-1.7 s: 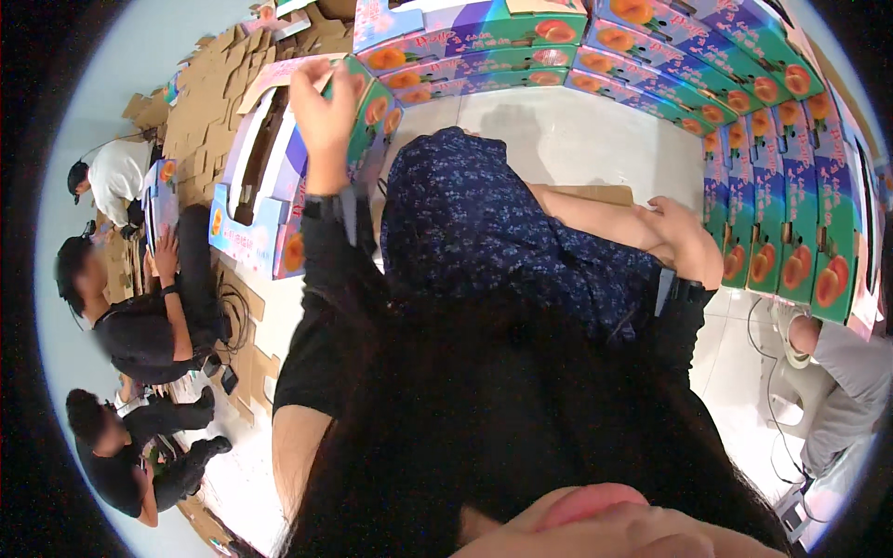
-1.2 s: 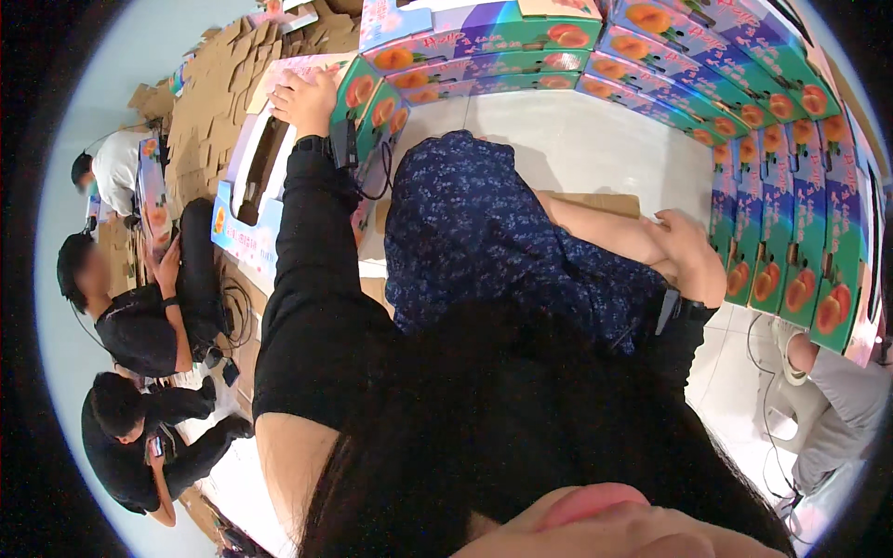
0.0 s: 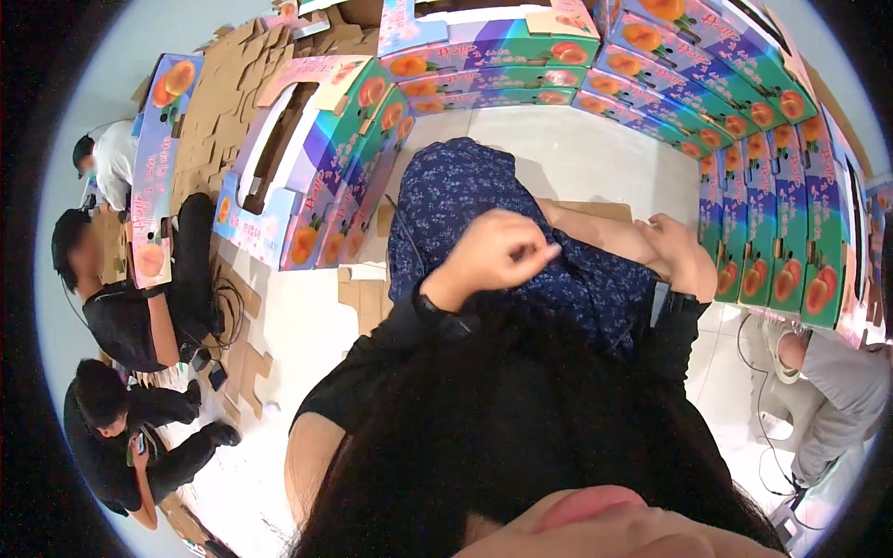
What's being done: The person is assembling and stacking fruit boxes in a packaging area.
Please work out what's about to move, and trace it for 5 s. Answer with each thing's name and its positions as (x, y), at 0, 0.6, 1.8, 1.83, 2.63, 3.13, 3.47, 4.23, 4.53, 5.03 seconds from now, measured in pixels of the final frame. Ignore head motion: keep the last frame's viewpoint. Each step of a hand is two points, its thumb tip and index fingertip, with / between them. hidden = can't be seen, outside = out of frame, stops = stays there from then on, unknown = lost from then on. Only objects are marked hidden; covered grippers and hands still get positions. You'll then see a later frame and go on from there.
colorful peach gift box: (160, 165) (160, 165) (256, 129) (256, 129) (398, 117) (521, 107) (571, 119) (438, 68) (381, 44) outside
left hand: (555, 253)/(534, 256) (313, 152)/(277, 142) (253, 179)/(227, 157) (256, 177)/(234, 156) (290, 129)/(298, 118) (429, 168)/(426, 83) (578, 264)/(542, 91) (406, 145)/(430, 67) (373, 88)/(380, 15) (468, 26)/outside
right hand: (639, 224)/(655, 221) (642, 224)/(654, 222) (642, 223)/(655, 224) (642, 222)/(655, 223) (585, 216)/(608, 67) (522, 239)/(594, 144) (550, 257)/(627, 203) (498, 261)/(493, 234) (514, 269)/(519, 252) (503, 262)/(522, 259)

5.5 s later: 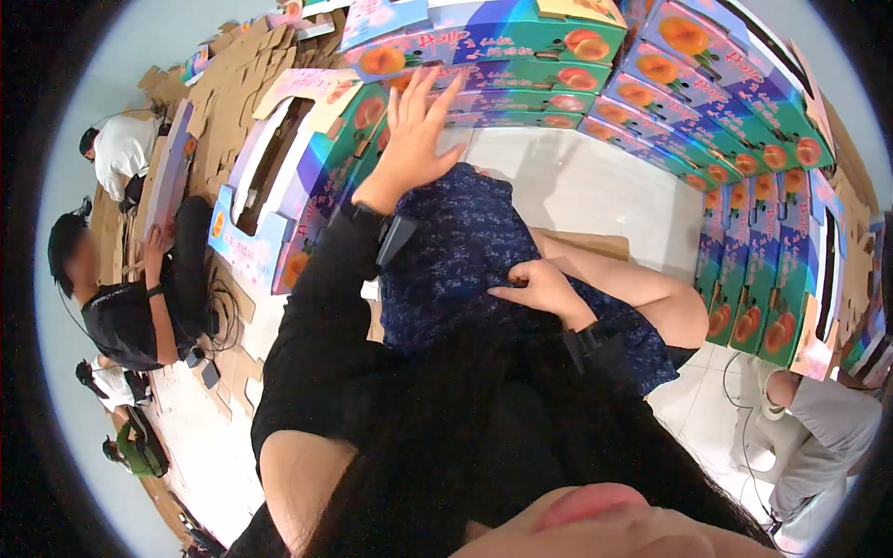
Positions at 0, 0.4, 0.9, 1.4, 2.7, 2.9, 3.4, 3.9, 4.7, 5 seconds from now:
left hand: (463, 144)/(463, 82) (476, 222)/(469, 177) (483, 217)/(476, 184) (482, 217)/(475, 192) (480, 216)/(474, 193) (483, 220)/(476, 194) (320, 42)/(291, 39) (387, 16)/(354, 18) (383, 28)/(364, 26) (356, 43)/(343, 31)

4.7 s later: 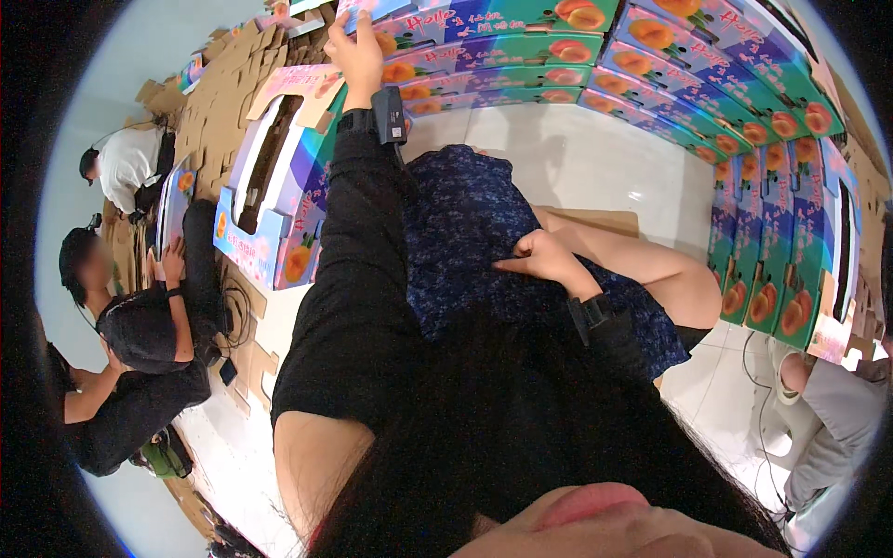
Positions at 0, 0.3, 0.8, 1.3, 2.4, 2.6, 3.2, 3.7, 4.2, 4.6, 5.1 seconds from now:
left hand: (364, 17)/(346, 18) (337, 35)/(325, 25) (317, 103)/(294, 85) (318, 105)/(302, 93) (360, 126)/(316, 102) (361, 127)/(314, 100) (360, 126)/(310, 102) (354, 136)/(309, 105) (346, 132)/(303, 104) (353, 131)/(307, 108) (353, 132)/(306, 111)

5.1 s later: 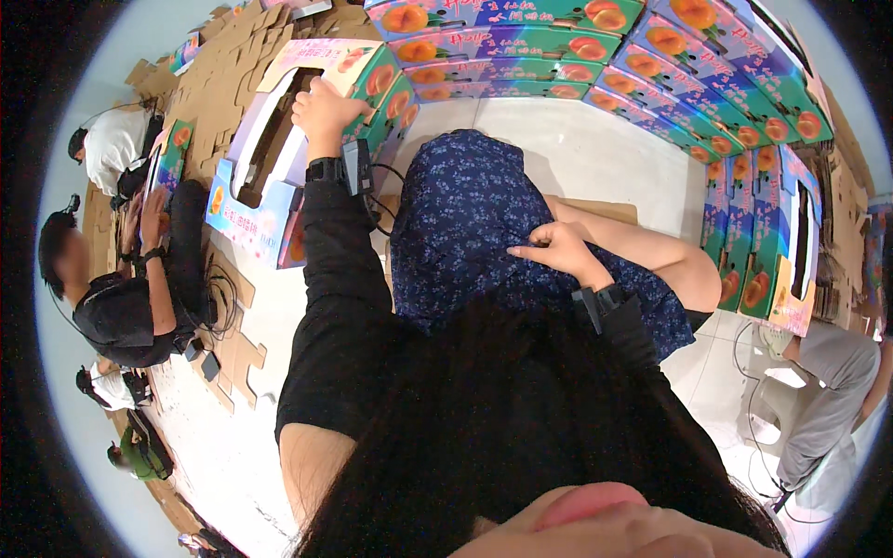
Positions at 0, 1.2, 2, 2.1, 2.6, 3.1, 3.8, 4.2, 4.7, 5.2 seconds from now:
colorful peach gift box: (285, 142) (307, 98) (476, 125) (480, 133) (476, 142) (477, 142) (460, 163) (461, 146) (497, 130) (581, 113)
left hand: (364, 111)/(316, 86) (387, 144)/(309, 61) (491, 211)/(527, 169) (498, 221)/(534, 179) (475, 217)/(443, 176) (295, 151)/(282, 146) (252, 177)/(269, 161) (252, 173)/(267, 161) (260, 168)/(270, 149) (317, 146)/(352, 111)

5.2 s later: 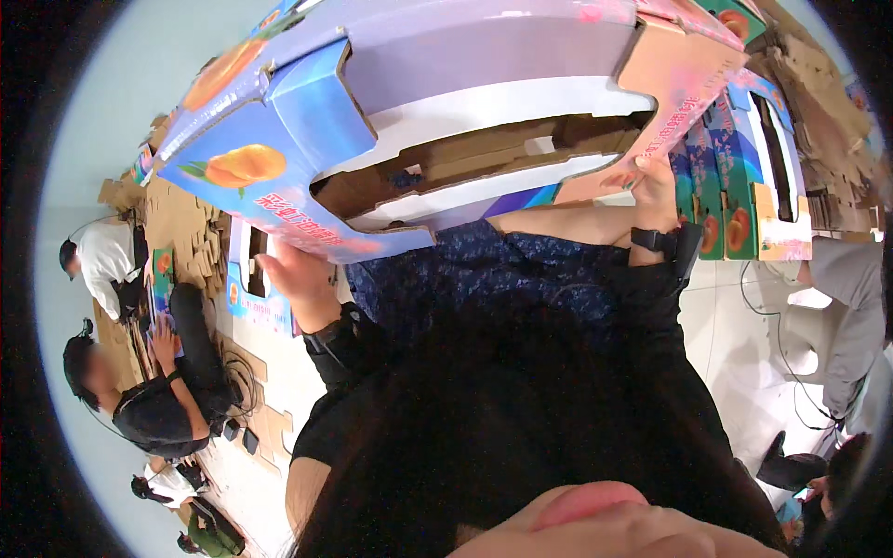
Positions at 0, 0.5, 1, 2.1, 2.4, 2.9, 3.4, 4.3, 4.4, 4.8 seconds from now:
colorful peach gift box: (453, 133) (760, 96) (859, 198) (792, 167) (790, 160) (790, 160) (848, 101) (848, 101) (848, 101) hidden
left hand: (247, 255)/(276, 203) (397, 208)/(382, 191) (398, 200)/(391, 194) stops
right hand: (632, 159)/(624, 142) (766, 221)/(748, 188) (823, 302)/(810, 264) (808, 253)/(804, 231) (806, 248)/(801, 225) (806, 245)/(802, 224) (688, 138)/(705, 103) (567, 215)/(565, 191) stops

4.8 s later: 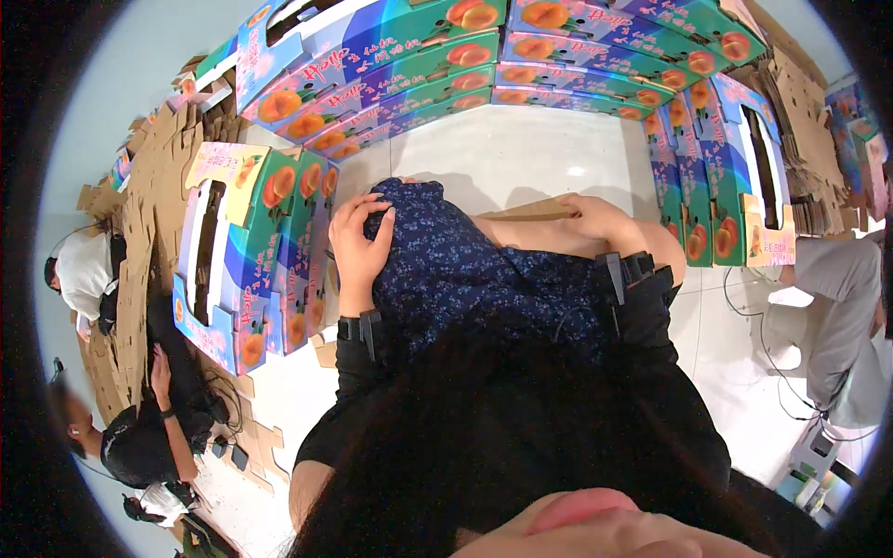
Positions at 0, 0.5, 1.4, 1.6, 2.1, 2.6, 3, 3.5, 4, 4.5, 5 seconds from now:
colorful peach gift box: (230, 254) (230, 254) (230, 254) (230, 254) (228, 252) (185, 246) (193, 149) (277, 24) (344, 5) (359, 9) (358, 8)
left hand: (391, 213)/(384, 207) (390, 212)/(384, 206) (255, 215)/(214, 212) (260, 231)/(210, 228) (266, 231)/(213, 228) (259, 253)/(190, 264) (261, 165)/(178, 132) outside outside outside outside

